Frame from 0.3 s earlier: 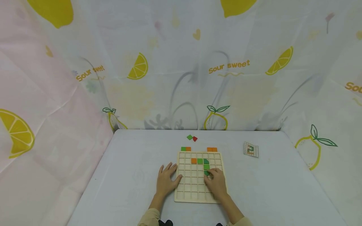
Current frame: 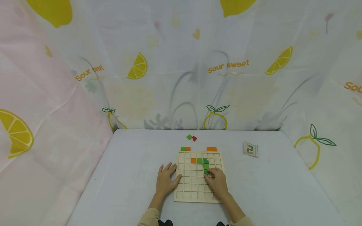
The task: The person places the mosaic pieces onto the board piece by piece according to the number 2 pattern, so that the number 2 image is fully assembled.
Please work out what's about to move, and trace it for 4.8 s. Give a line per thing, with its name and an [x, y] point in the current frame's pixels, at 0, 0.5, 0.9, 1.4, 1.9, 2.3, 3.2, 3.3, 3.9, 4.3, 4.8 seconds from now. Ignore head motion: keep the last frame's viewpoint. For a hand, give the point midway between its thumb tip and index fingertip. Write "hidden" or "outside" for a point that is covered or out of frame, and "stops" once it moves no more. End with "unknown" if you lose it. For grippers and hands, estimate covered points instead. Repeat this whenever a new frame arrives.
light green square tile: [189, 137] [189, 137] [189, 137] [189, 137] [189, 137] [189, 137] hidden hidden [192, 142] [198, 153] [199, 171]
right hand: [203, 174] [201, 174] [201, 173] [209, 154] [198, 145] [186, 141] [182, 142] [182, 143] [188, 144] [194, 154] [196, 172]

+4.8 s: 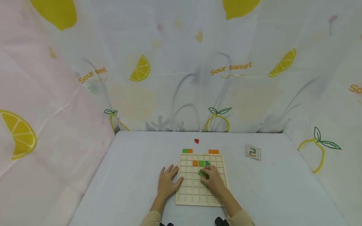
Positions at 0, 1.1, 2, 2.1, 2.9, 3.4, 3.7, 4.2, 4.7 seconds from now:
red quarter-circle tile: [197, 141] [197, 141] [197, 141] [197, 141] [197, 141] [196, 140] [198, 145] [199, 146] [201, 147]
right hand: [198, 174] [196, 179] [200, 177] [201, 177] [199, 148] [192, 145] [195, 146] [198, 150] [198, 148]

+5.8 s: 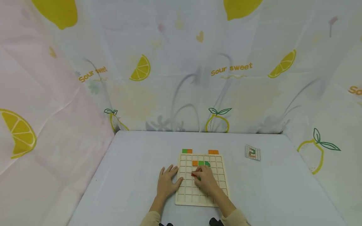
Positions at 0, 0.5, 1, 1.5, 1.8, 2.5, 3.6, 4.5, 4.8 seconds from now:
right hand: [191, 176] [189, 177] [189, 177] [190, 178] [190, 178] [190, 177] [191, 178] [209, 160] [216, 152]

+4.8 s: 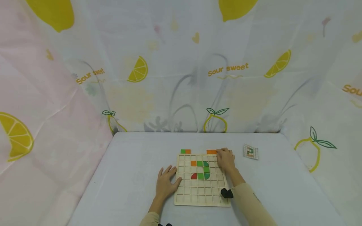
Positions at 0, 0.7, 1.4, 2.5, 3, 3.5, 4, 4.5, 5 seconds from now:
orange square tile: [214, 152] [213, 151] [214, 150] [212, 156] [197, 176] [193, 181] stops
right hand: [214, 152] [208, 152] [208, 151] [209, 158] [194, 178] [190, 182] [187, 183] stops

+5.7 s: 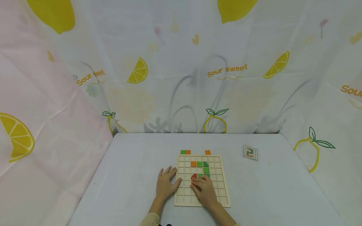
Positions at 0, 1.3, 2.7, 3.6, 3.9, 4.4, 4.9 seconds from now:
orange square tile: [192, 183] [194, 184] hidden [229, 157] stops
light green square tile: [183, 152] [183, 152] [183, 152] [183, 152] [183, 152] [186, 150] [198, 165]
right hand: [187, 185] [188, 185] [215, 150] [179, 153] [179, 152] [183, 150] [194, 164]

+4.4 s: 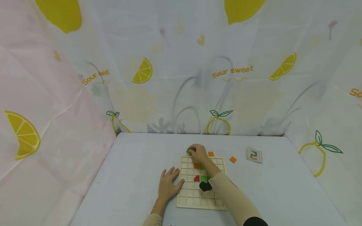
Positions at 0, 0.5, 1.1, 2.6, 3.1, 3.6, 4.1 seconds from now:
light green square tile: [189, 151] [201, 166] [198, 183] stops
right hand: [186, 151] [197, 166] [194, 182] [191, 188] [193, 189] [200, 189] [232, 164]

